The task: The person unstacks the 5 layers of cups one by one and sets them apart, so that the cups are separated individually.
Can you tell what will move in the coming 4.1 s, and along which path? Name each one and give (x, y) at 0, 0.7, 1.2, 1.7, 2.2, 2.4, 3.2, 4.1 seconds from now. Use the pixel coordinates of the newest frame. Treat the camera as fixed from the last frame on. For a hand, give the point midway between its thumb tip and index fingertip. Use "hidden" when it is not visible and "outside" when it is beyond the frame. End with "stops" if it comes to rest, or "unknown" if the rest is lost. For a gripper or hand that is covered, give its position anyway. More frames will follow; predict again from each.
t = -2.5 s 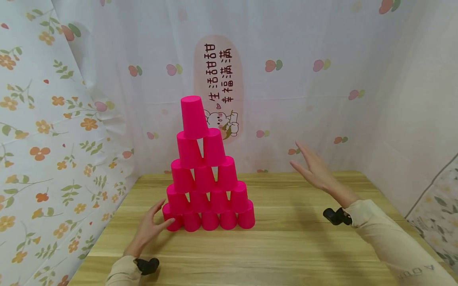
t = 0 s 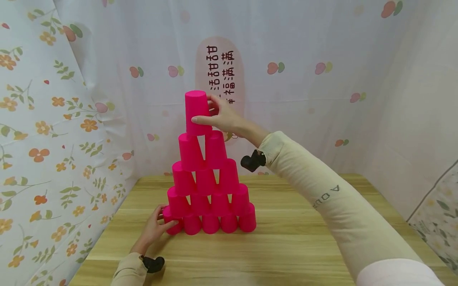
pink plastic cup: (198, 113) (271, 105) (313, 141) (308, 174) (302, 188) stops
right hand: (199, 109) (275, 102) (316, 138) (311, 171) (307, 188) (306, 187) (293, 131) (222, 137)

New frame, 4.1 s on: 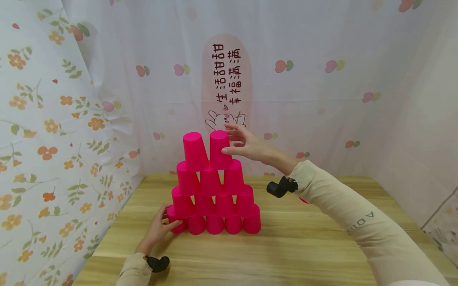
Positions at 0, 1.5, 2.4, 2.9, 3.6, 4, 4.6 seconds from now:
pink plastic cup: (220, 150) (268, 117) (345, 140) (337, 176) (330, 187) (325, 186) (325, 186)
right hand: (227, 137) (273, 112) (350, 136) (342, 175) (334, 191) (338, 182) (310, 125)

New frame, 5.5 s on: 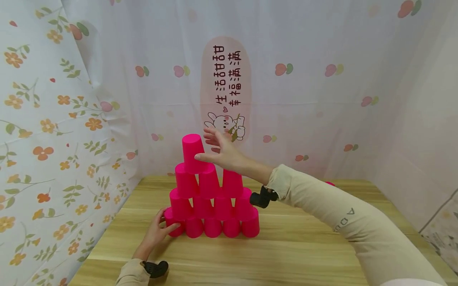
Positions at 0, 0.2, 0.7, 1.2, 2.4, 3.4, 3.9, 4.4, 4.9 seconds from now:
pink plastic cup: (194, 153) (194, 153) (195, 151) (228, 130) (295, 192) (291, 195) stops
right hand: (203, 141) (198, 144) (199, 148) (233, 127) (301, 191) (297, 196) (297, 195) (296, 178) (274, 156)

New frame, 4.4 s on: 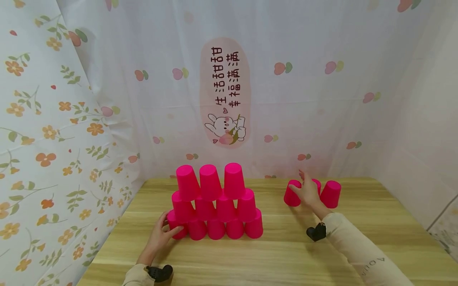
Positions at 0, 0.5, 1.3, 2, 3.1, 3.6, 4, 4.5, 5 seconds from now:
pink plastic cup: (234, 181) (234, 181) (234, 181) (241, 169) (333, 180) (340, 204) (341, 210) stops
right hand: (298, 178) (275, 156) (237, 178) (245, 168) (340, 180) (346, 205) (348, 210) (351, 211) (360, 181)

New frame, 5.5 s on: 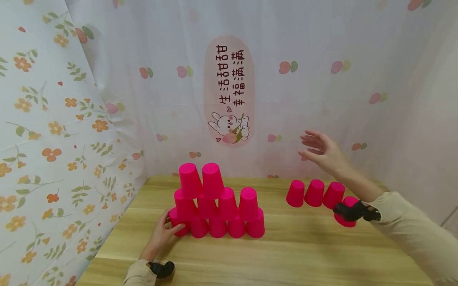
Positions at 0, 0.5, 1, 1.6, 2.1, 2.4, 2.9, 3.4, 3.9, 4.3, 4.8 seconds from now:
pink plastic cup: (213, 180) (213, 180) (213, 181) (232, 163) (291, 167) (319, 187) (326, 203) (327, 207) stops
right hand: (306, 143) (232, 163) (212, 174) (233, 156) (297, 161) (325, 180) (328, 197) (330, 201) (331, 197) (322, 172) (261, 149)

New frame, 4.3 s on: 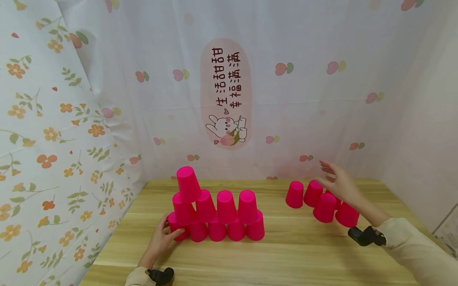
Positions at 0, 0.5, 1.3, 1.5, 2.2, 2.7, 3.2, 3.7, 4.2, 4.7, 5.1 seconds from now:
pink plastic cup: (188, 184) (188, 184) (188, 184) (189, 184) (210, 160) (268, 163) (299, 194) (304, 209) stops
right hand: (320, 172) (258, 150) (188, 172) (187, 177) (211, 155) (271, 159) (304, 189) (307, 204) (309, 204) (312, 200) (296, 173)

